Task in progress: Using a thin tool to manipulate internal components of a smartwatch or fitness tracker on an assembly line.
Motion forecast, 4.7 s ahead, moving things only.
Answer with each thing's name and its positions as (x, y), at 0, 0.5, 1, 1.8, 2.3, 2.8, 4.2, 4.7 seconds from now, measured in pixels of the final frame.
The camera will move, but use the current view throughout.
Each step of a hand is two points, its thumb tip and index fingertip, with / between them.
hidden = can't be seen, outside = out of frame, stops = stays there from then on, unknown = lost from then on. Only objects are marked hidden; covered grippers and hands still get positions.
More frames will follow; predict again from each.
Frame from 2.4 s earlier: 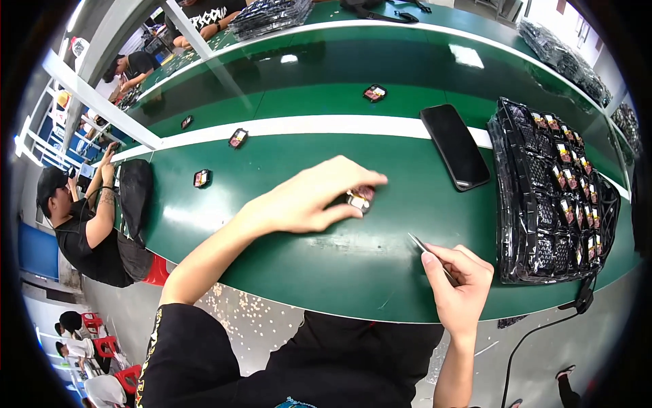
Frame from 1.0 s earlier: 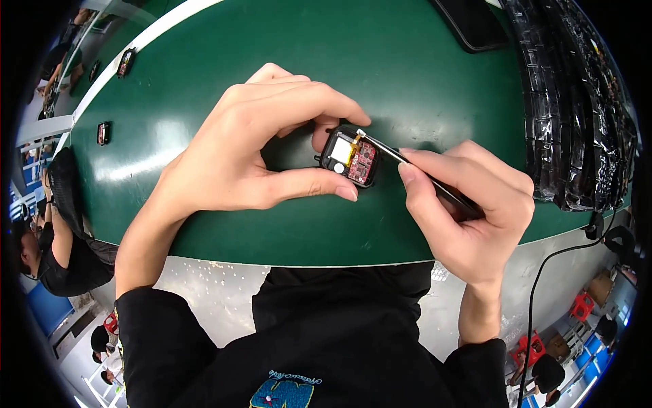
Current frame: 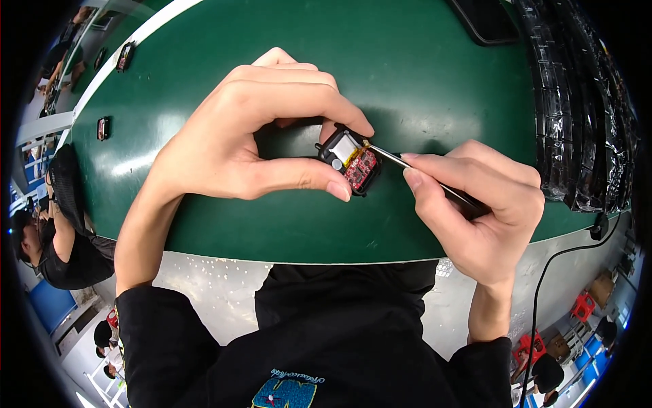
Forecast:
metal tweezers: (423, 177) (422, 177) (420, 176) (420, 178) (418, 178) (419, 181) (460, 160) (462, 140)
open smartwatch with red circuit board: (349, 160) (350, 162) (347, 160) (348, 162) (349, 162) (349, 165) (294, 88) (294, 88)
left hand: (331, 212)/(353, 130) (336, 209)/(353, 135) (330, 208)/(357, 131) (332, 211)/(350, 134) (334, 209)/(349, 136) (335, 210)/(350, 138) outside outside
right hand: (419, 175)/(411, 160) (417, 177)/(409, 160) (415, 175)/(407, 160) (412, 175)/(404, 160) (411, 178)/(403, 159) (416, 181)/(409, 163) (447, 155)/(452, 131) (456, 150)/(461, 129)

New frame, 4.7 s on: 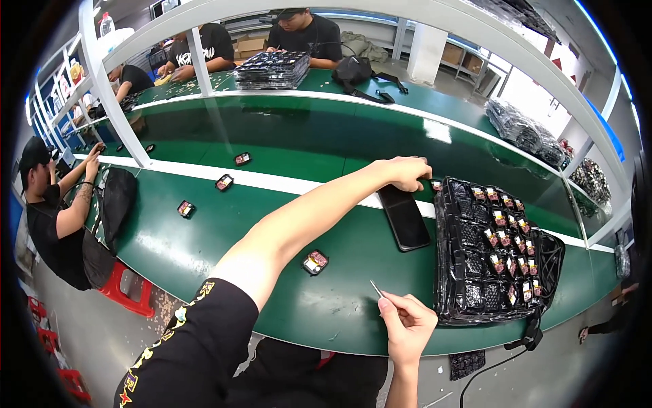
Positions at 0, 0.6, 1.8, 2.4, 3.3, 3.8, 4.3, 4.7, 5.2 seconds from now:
metal tweezers: (382, 296) (383, 293) (387, 296) (373, 315) (374, 314) (372, 312) (371, 314) stops
open smartwatch with red circuit board: (436, 186) (444, 184) (351, 309) (348, 301) (349, 299) (347, 299) (343, 302) stops
left hand: (420, 191)/(430, 179) (435, 194)/(442, 184) (335, 327)/(356, 300) (334, 322)/(354, 289) (333, 319)/(349, 288) (329, 317)/(349, 289) (326, 320)/(348, 291) (324, 324)/(345, 292) (327, 326)/(348, 295)
right hand: (379, 300)/(382, 290) (380, 300)/(382, 292) (389, 302)/(393, 290) (373, 316)/(372, 308) (375, 317)/(374, 304) (372, 313)/(371, 301) (373, 317)/(370, 307) stops

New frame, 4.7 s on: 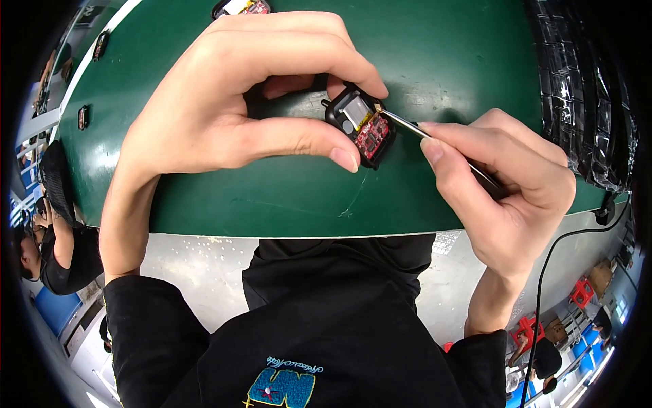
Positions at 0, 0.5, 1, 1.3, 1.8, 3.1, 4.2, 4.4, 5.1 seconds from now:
metal tweezers: (436, 143) (435, 146) (435, 149) (436, 152) (434, 149) (458, 137) (455, 140) (458, 135) (482, 101)
open smartwatch with red circuit board: (360, 125) (363, 128) (366, 127) (365, 129) (366, 129) (345, 130) hidden hidden hidden
left hand: (328, 181)/(359, 88) (336, 187)/(369, 96) (343, 185)/(369, 98) (343, 185)/(369, 101) (343, 182)/(367, 96) (334, 161)/(357, 99) unknown
right hand: (440, 150)/(429, 126) (439, 152)/(428, 125) (435, 153)/(428, 127) (432, 157)/(430, 130) (432, 155)/(425, 129) (447, 133)/(455, 107) (442, 131)/(444, 101) (446, 131)/(451, 101) (482, 119)/(488, 91)

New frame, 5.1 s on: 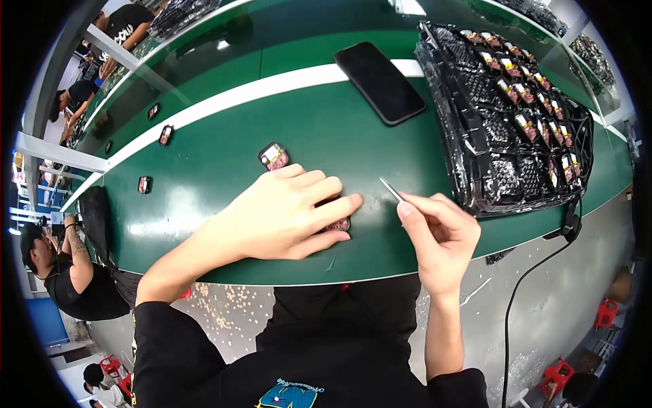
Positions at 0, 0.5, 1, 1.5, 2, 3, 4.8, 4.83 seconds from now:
metal tweezers: (398, 197) (396, 200) (377, 225) (374, 222) (369, 217) (374, 226) stops
open smartwatch with red circuit board: (336, 217) (309, 213) (315, 212) (322, 208) (321, 207) (316, 213) (316, 218) (316, 219)
left hand: (339, 235)/(351, 202) (317, 237)/(336, 199) (325, 249)/(337, 200) (324, 250)/(336, 197) (326, 245)/(331, 195) (316, 254)/(331, 201) (327, 251)/(335, 209) (327, 251)/(336, 208)
right hand: (401, 207)/(400, 190) (398, 210)/(399, 197) (377, 227)/(373, 219) (374, 224)/(369, 213) (374, 220)/(367, 204) (378, 230)/(367, 217) stops

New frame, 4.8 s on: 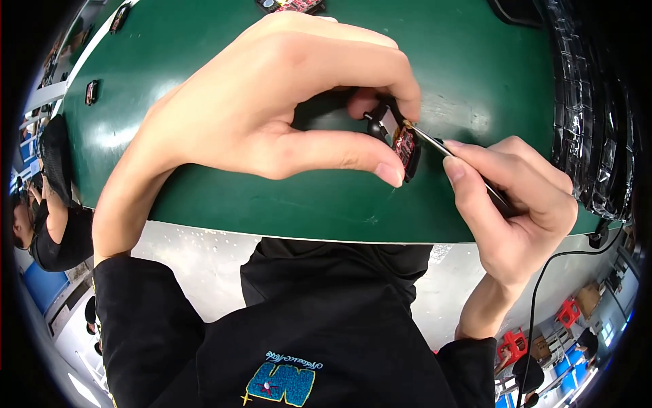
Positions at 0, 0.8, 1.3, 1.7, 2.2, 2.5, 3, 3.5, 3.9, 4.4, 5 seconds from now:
metal tweezers: (457, 162) (456, 167) (450, 172) (451, 169) (488, 164) (492, 157) (486, 162) (487, 157) (488, 145) (523, 122) (474, 131)
open smartwatch with red circuit board: (394, 139) (394, 145) (391, 144) (388, 137) (436, 109) hidden hidden hidden hidden hidden hidden
open smartwatch with red circuit board: outside outside outside outside outside outside hidden hidden hidden (399, 116) (397, 137)
left hand: (371, 188)/(400, 113) (374, 192)/(396, 125) (373, 189)/(398, 122) (365, 178)/(400, 115) (408, 148)/(445, 70) unknown
right hand: (455, 166)/(455, 142) (454, 173)/(453, 147) (446, 172)/(450, 155) (444, 165)/(451, 149) (479, 154)/(490, 133) (480, 147)/(491, 124) (474, 153)/(484, 129) (477, 149)/(483, 125) (482, 144)/(490, 123) (517, 140)/(525, 120) (474, 150)/(479, 128)

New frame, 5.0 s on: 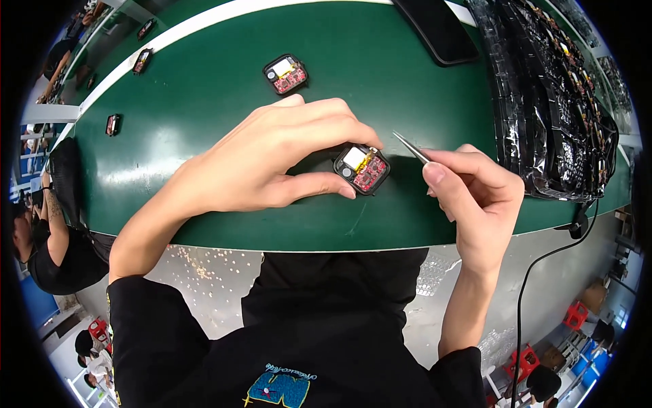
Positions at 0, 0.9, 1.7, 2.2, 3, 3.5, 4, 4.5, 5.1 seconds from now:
metal tweezers: (420, 156) (409, 179) (405, 185) (405, 185) (405, 187) (419, 179) (439, 182) (433, 173) (431, 171)
open smartwatch with red circuit board: (362, 168) (361, 162) (352, 168) (353, 170) (352, 172) (353, 167) (388, 123) (530, 19) (537, 28)
left hand: (338, 197)/(370, 144) (341, 199)/(360, 137) (325, 208)/(354, 144) (329, 209)/(356, 147) (335, 207)/(358, 153) (335, 200)/(363, 145) (365, 156)/(386, 97) (516, 25)/(531, 12) outside
right hand: (422, 170)/(423, 153) (407, 180)/(406, 161) (406, 187)/(400, 170) (404, 188)/(398, 172) (405, 190)/(398, 172) (413, 181)/(413, 164) (426, 172)/(431, 156) (423, 167)/(427, 145) (423, 171)/(425, 151)

